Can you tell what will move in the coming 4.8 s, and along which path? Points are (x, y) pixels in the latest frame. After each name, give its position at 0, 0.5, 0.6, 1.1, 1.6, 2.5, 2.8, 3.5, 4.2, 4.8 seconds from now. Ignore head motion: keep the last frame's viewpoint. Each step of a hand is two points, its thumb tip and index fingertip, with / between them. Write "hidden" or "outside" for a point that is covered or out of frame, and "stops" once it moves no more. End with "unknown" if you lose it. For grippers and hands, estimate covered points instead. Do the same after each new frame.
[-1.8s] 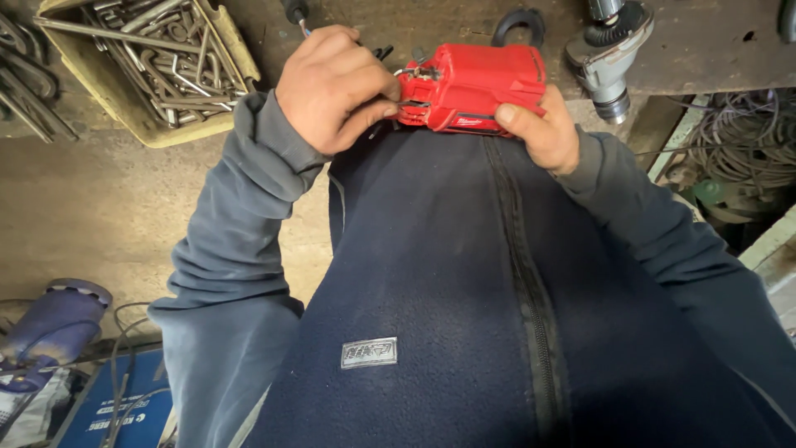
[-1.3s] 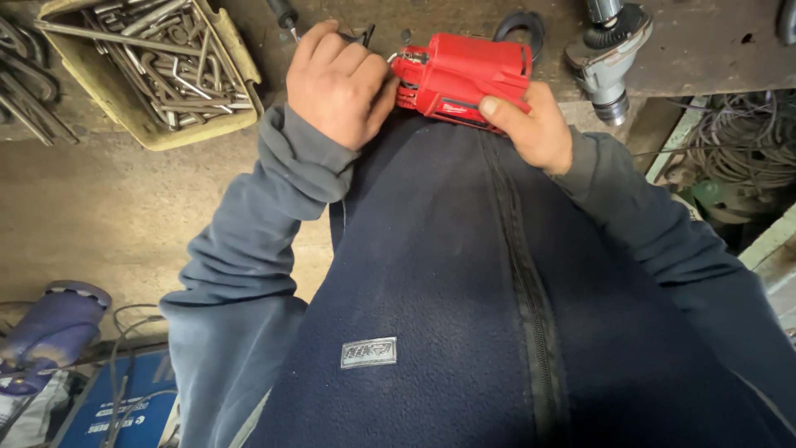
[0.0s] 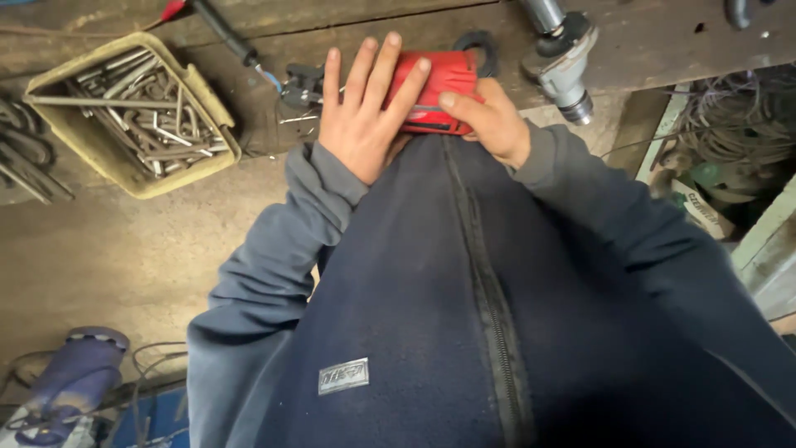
red drill motor housing: (420, 91) (390, 76) (386, 78) (358, 78) (380, 117) (369, 103) stops
black trigger switch with power cord: (305, 85) (305, 85) (305, 85) (305, 85) (278, 102) (258, 91) (254, 86) (291, 55) (324, 47) (324, 48)
left hand: (409, 137)/(426, 66) (379, 88)/(399, 33) (383, 84)/(400, 36) (376, 145)/(344, 116) (395, 126)/(342, 74) (388, 120)/(350, 78) (385, 118)/(344, 65) (389, 111)/(355, 62) (392, 122)/(362, 73) (384, 118)/(353, 76)
right hand: (449, 97)/(430, 92) (428, 99)/(445, 27) (409, 113)/(413, 13) (386, 114)/(364, 40) (391, 126)/(375, 64) (388, 110)/(359, 54) (386, 109)/(362, 49) (395, 107)/(371, 56) (398, 116)/(374, 65) (401, 110)/(379, 58)

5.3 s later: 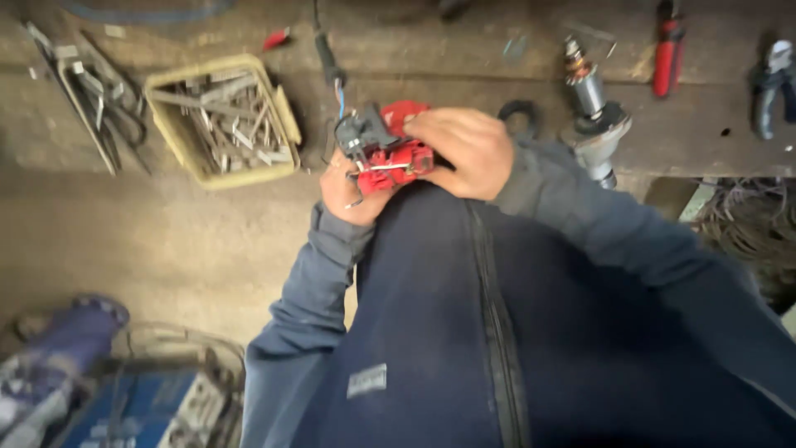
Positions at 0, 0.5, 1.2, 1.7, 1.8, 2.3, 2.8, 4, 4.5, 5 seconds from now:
red drill motor housing: (396, 149) (366, 127) (307, 93) (317, 101) (326, 102) (345, 108) (380, 114) (446, 104) (436, 132) (428, 158)
black trigger switch with power cord: (363, 131) (306, 76) hidden hidden hidden hidden hidden (345, 70) (368, 107) (393, 110)
left hand: (412, 168)/(389, 123) (375, 162)/(353, 105) (229, 104)/(283, 48) (252, 129)/(288, 64) (262, 132)/(295, 64) (305, 136)/(328, 82) (349, 142)/(356, 86) (449, 157)/(393, 90) (456, 180)/(420, 106) (456, 187)/(426, 129)
right hand: (420, 164)/(411, 115) (415, 159)/(416, 102) (419, 183)/(420, 167) (391, 127)/(401, 99) (401, 125)/(402, 103) (415, 111)/(415, 99) (428, 121)/(442, 100) (511, 131)/(475, 123) (540, 142)/(516, 115) (433, 141)/(422, 120)

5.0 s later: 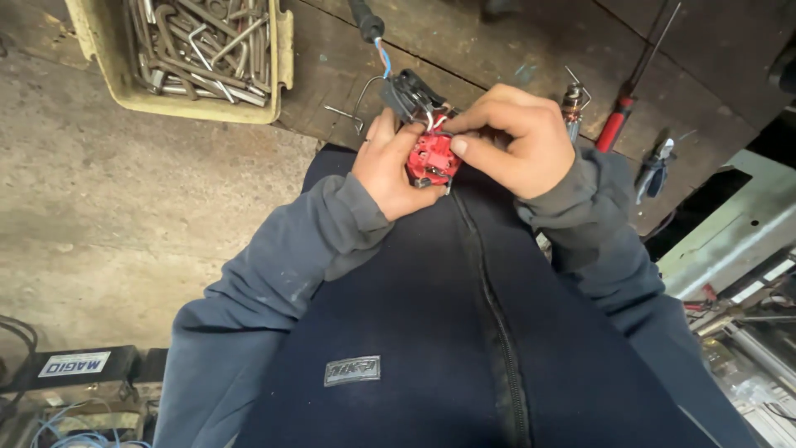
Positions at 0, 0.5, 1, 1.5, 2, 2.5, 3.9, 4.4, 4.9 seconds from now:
black trigger switch with power cord: (413, 96) (422, 94) (435, 100) (441, 102) (427, 104) (433, 100) (440, 95) (464, 91) (481, 91)
left hand: (441, 191)/(429, 125) (438, 190)/(429, 123) (441, 192)/(430, 115) (437, 192)/(431, 121) (416, 146)/(424, 134) (423, 141)/(422, 136) (440, 147)/(437, 129) (427, 135)/(421, 129) (433, 127)/(435, 117)
right hand: (462, 143)/(456, 119) (464, 134)/(462, 125) (465, 136)/(465, 134) (468, 141)/(469, 135) (457, 148)/(453, 131) (460, 141)/(454, 126) (472, 94)/(461, 67) (454, 120)/(476, 78) (465, 110)/(504, 79)

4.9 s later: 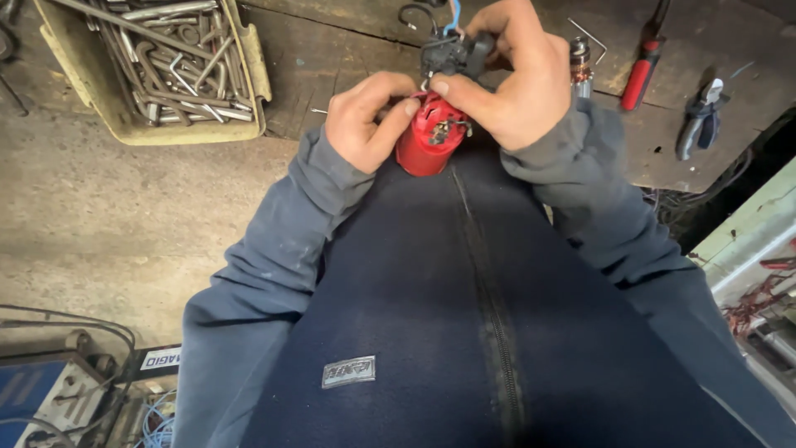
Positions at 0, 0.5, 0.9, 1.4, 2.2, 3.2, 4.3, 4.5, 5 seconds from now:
black trigger switch with power cord: (454, 55) (457, 72) (457, 85) (446, 86) (459, 84) (457, 109) (444, 105) (437, 90) (454, 91)
left hand: (411, 103)/(413, 92) (413, 98)/(414, 92) (419, 121)/(416, 118) (416, 116)/(425, 101) (421, 112)/(430, 97) (435, 102)/(465, 84) (422, 110)/(437, 76) (412, 98)/(423, 59) (424, 93)/(430, 61)
right hand: (441, 80)/(478, 36) (452, 97)/(481, 49) (472, 122)/(465, 59) (460, 138)/(458, 91) (470, 121)/(474, 102) (471, 122)/(471, 113) (439, 163)/(463, 113) (424, 161)/(455, 99) (427, 151)/(441, 87)

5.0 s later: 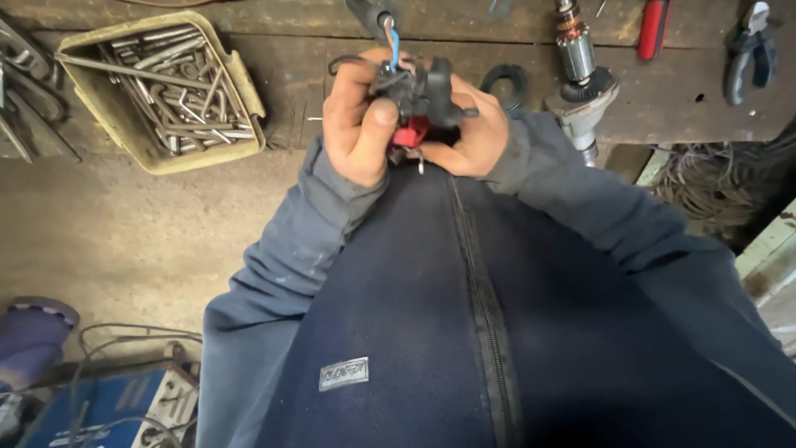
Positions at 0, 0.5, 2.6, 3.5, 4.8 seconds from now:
red drill motor housing: (410, 131) (414, 132) (420, 61) (398, 31) (405, 27)
left hand: (383, 99)/(390, 67) (402, 107)/(409, 80) unknown
right hand: (416, 151)/(415, 87) (413, 156)/(409, 99) outside/(473, 8) (410, 114)/(428, 102) (461, 126)/(414, 84)

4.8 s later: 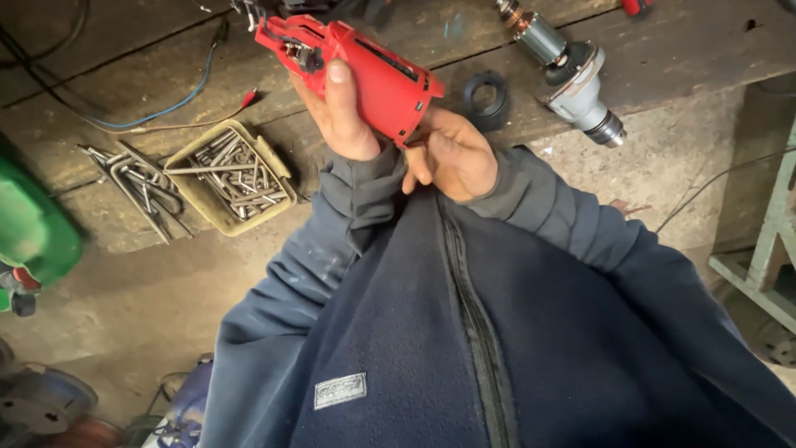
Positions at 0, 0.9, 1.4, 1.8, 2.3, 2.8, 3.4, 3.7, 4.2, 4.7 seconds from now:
red drill motor housing: (364, 81) (372, 92) (350, 93) (347, 82) (341, 75) (334, 102) (377, 116) (379, 117) (393, 127) (407, 122)
black trigger switch with power cord: hidden (270, 3) (246, 14) (251, 18) (233, 20) (230, 61) (264, 65) (264, 66) (283, 71) (303, 69)
left hand: (335, 68)/(297, 26) (335, 79)/(323, 40) (316, 105)/(322, 50) (310, 87)/(311, 48) (311, 80)/(295, 40) (310, 120)/(296, 74) (374, 126)/(322, 86) (375, 126)/(316, 85) (384, 134)/(339, 92) (392, 129)/(347, 87)
right hand: (435, 138)/(394, 119) (421, 127)/(403, 134) (435, 119)/(423, 125) (420, 90)/(443, 66) (418, 64)/(435, 50) (421, 134)/(425, 112) (410, 174)/(402, 143) (436, 176)/(415, 149) (460, 164)/(432, 157) (480, 151)/(453, 147)

